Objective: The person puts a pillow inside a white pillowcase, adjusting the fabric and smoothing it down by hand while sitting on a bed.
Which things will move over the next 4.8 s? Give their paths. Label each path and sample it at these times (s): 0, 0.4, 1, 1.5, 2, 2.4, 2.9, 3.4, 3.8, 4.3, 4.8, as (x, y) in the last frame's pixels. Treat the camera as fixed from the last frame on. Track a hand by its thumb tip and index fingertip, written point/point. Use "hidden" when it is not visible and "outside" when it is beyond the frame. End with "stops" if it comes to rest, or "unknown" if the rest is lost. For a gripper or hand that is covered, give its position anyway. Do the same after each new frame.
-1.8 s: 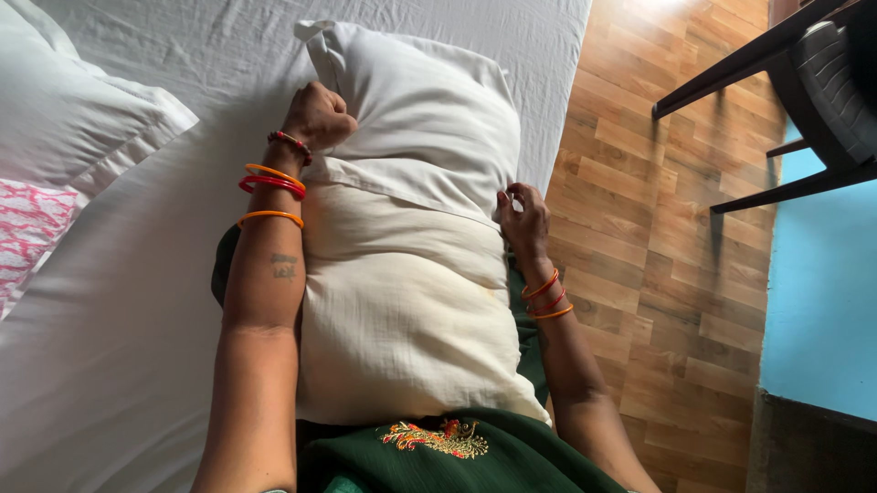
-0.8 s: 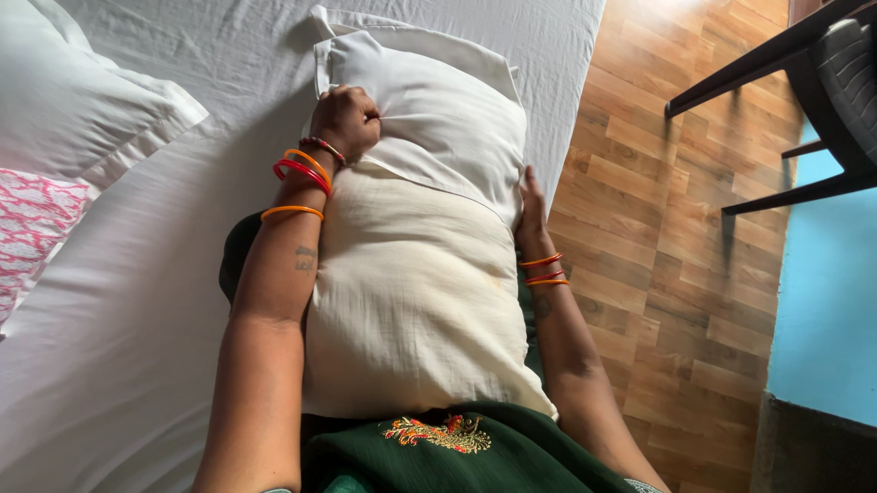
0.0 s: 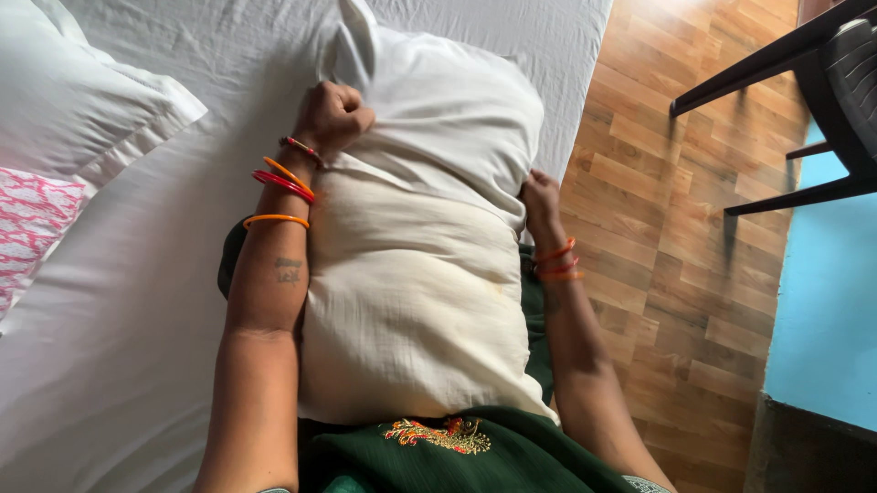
cream pillow: (415, 285) (409, 285) (412, 277) (411, 278) (410, 272) (407, 275) (414, 276) (414, 288) (406, 300) (398, 271) (427, 264)
white pillowcase: (436, 116) (436, 118) (433, 108) (445, 111) (427, 90) (422, 85) (430, 78) (435, 95) (435, 99) (427, 92) (482, 84)
left hand: (366, 118)/(367, 130) (327, 79)/(313, 67) (328, 118)/(332, 122) (317, 104)/(316, 99) (326, 74)/(304, 54) (479, 201)/(481, 176) (448, 136)/(446, 139) (487, 206)/(484, 200) (506, 294)/(496, 259) (315, 172)/(280, 139) (323, 219)/(312, 223)
right hand: (523, 171)/(514, 171) (500, 221)/(496, 219) (525, 158)/(515, 160) (521, 204)/(519, 212) (503, 184)/(495, 190) (516, 184)/(501, 189) (529, 169)/(528, 152) (532, 191)/(530, 166) (554, 191)/(535, 180) (526, 201)/(512, 210) (526, 194)/(516, 201)

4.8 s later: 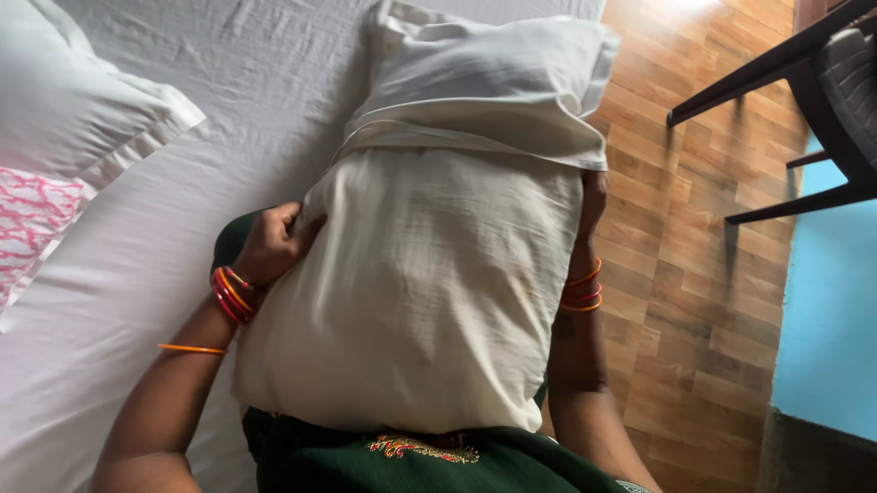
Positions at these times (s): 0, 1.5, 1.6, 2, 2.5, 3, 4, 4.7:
cream pillow: (428, 267) (436, 294) (440, 292) (487, 313) (463, 289) (464, 276) (387, 157) (311, 191)
white pillowcase: (482, 89) (481, 105) (480, 101) (487, 104) (486, 105) (483, 106) (526, 52) (460, 70)
left hand: (323, 221)/(312, 225) (403, 198)/(398, 177) (417, 194)/(414, 168) (499, 212)/(486, 155) (477, 164)/(472, 143) (372, 184)/(360, 130) (391, 185)/(397, 171) (290, 244)/(279, 223)
right hand: (528, 199)/(518, 206) (461, 182)/(476, 161) (468, 163)/(480, 144) (527, 143)/(507, 116) (487, 183)/(476, 166) (560, 202)/(553, 201) (531, 215)/(519, 212) (479, 192)/(495, 179)

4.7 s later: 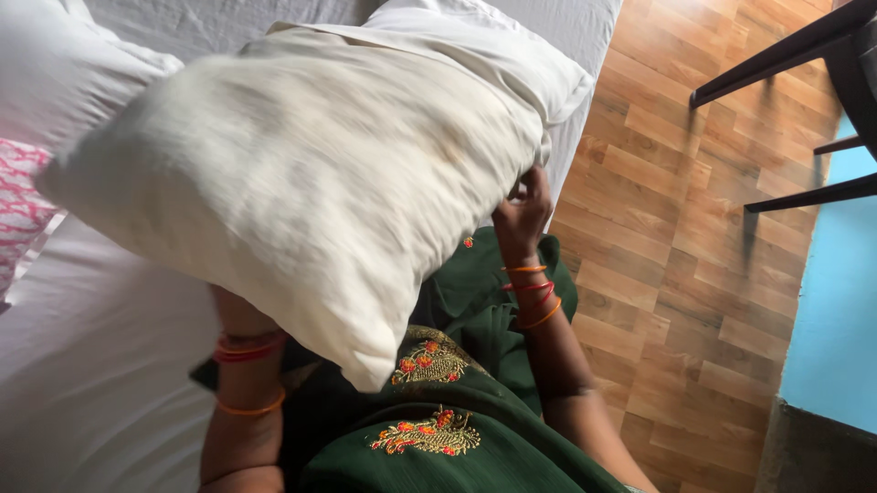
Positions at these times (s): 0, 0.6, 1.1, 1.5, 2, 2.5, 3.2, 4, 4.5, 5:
cream pillow: (322, 171) (325, 197) (301, 179) (263, 146) (299, 159) (311, 181) (480, 244) (484, 273) (442, 242) (469, 224)
white pillowcase: (480, 52) (455, 88) (469, 81) (449, 87) (468, 110) (467, 103) (462, 115) (494, 109) (452, 77) (475, 87)
left hand: (299, 225)/(289, 202) (319, 307)/(222, 225) (430, 266)/(477, 203) (446, 168)/(461, 132) (484, 212)/(488, 186) (198, 56)/(155, 7) (444, 317)/(439, 274) (463, 251)/(446, 183) (412, 194)/(395, 139) (380, 202)/(356, 175)
right hand: (491, 180)/(508, 167) (475, 224)/(502, 196) (477, 218)/(470, 200) (450, 287)/(446, 271) (485, 283)/(482, 272) (474, 292)/(466, 292) (457, 161)/(473, 73) (487, 175)/(460, 142) (429, 165)/(431, 122) (534, 139)/(523, 129)

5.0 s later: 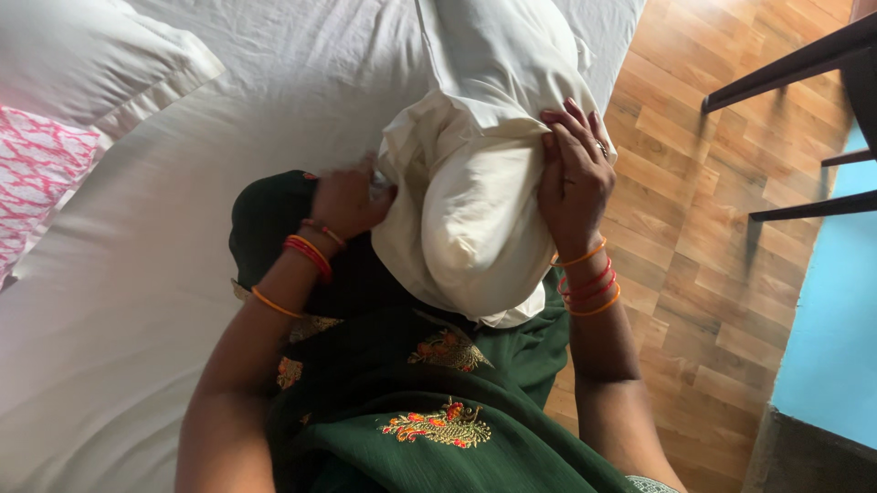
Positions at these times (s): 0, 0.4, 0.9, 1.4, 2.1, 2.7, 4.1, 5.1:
cream pillow: (482, 219) (540, 215) (418, 209) (398, 202) (386, 196) (370, 145) (391, 153) (367, 153)
white pillowcase: (496, 79) (510, 98) (461, 77) (457, 78) (457, 82) (479, 72) (465, 80) (467, 97)
left hand: (393, 192)/(369, 164) (360, 223)/(367, 231) (260, 226)/(256, 217) (483, 330)/(523, 286) (474, 300)/(513, 257) (507, 154)/(499, 136) (492, 186)/(495, 176) (334, 247)/(320, 238)
right hand: (554, 135)/(544, 125) (635, 145)/(629, 134) (484, 195)/(513, 140) (534, 200)/(507, 200) (531, 226)/(503, 237) (499, 242)/(487, 255) (444, 267)/(442, 255) (483, 255)/(482, 248)

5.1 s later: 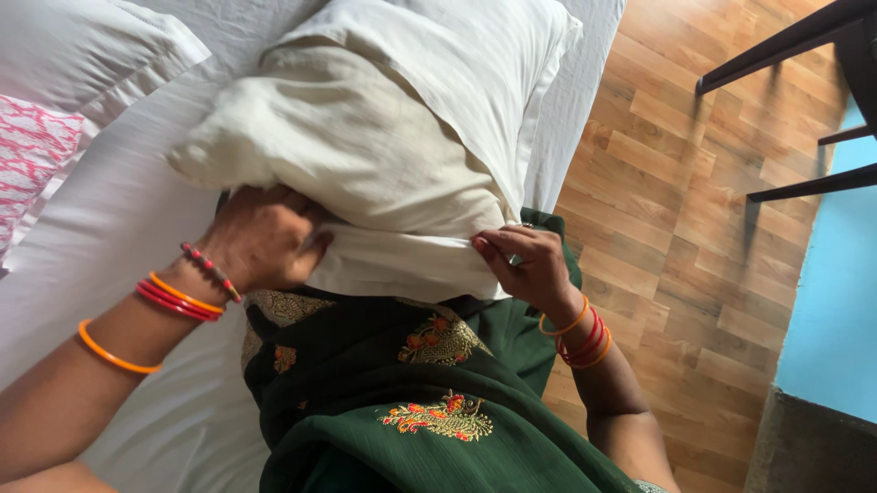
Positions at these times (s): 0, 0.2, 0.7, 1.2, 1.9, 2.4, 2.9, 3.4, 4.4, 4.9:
cream pillow: (359, 141) (366, 156) (400, 171) (390, 154) (382, 120) (376, 101) (328, 67) (312, 75) (372, 139) (361, 136)
white pillowcase: (459, 82) (448, 77) (441, 83) (431, 91) (418, 115) (399, 125) (377, 113) (375, 118) (394, 162) (389, 169)
left hand: (328, 236)/(314, 228) (328, 276)/(323, 269) (327, 309)/(321, 302) (340, 217)/(298, 224) (335, 206)/(309, 180) (271, 74)/(252, 61) (405, 276)/(428, 239) (385, 307)/(335, 312) (378, 205)/(358, 195) (408, 210)/(367, 208)
right hand: (478, 243)/(477, 235) (468, 222)/(467, 191) (363, 243)/(369, 239) (426, 187)/(384, 198) (537, 171)/(533, 156) (480, 197)/(481, 209) (454, 123)/(444, 125) (433, 189)/(449, 169) (425, 189)/(412, 163) (443, 266)/(459, 240)

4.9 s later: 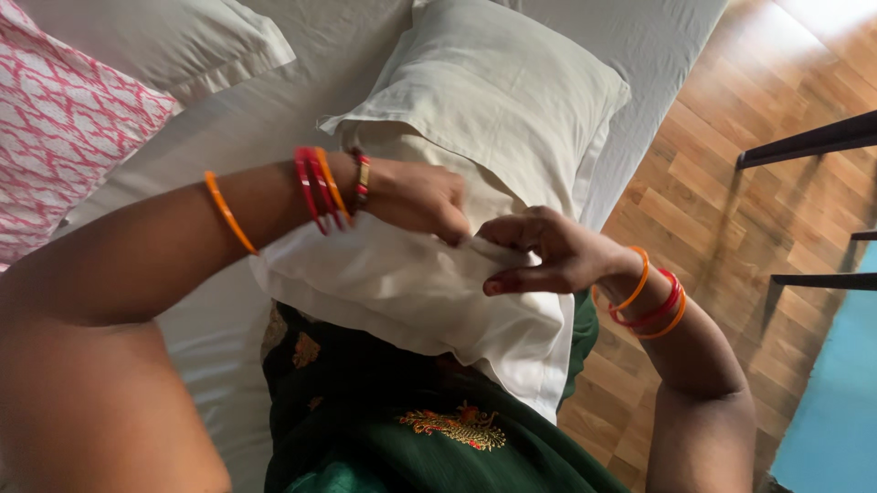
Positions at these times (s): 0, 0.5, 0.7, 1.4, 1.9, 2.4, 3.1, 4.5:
white pillowcase: (452, 192) (452, 197) (454, 193) (468, 158) (463, 172) (462, 172) (467, 186) (457, 174)
left hand: (461, 233)/(422, 224) (327, 166)/(315, 142) (344, 134)/(334, 115) (393, 77)/(368, 73) (310, 73)/(308, 92) (389, 84)/(357, 91) (461, 183)/(465, 129) (385, 93)/(379, 82)
right hand: (491, 293)/(509, 270) (559, 236)/(553, 232) (561, 233)/(571, 224) (548, 190)/(538, 201) (573, 246)/(568, 243) (563, 238)/(557, 238) (563, 218)/(555, 219) (535, 235)/(527, 238)

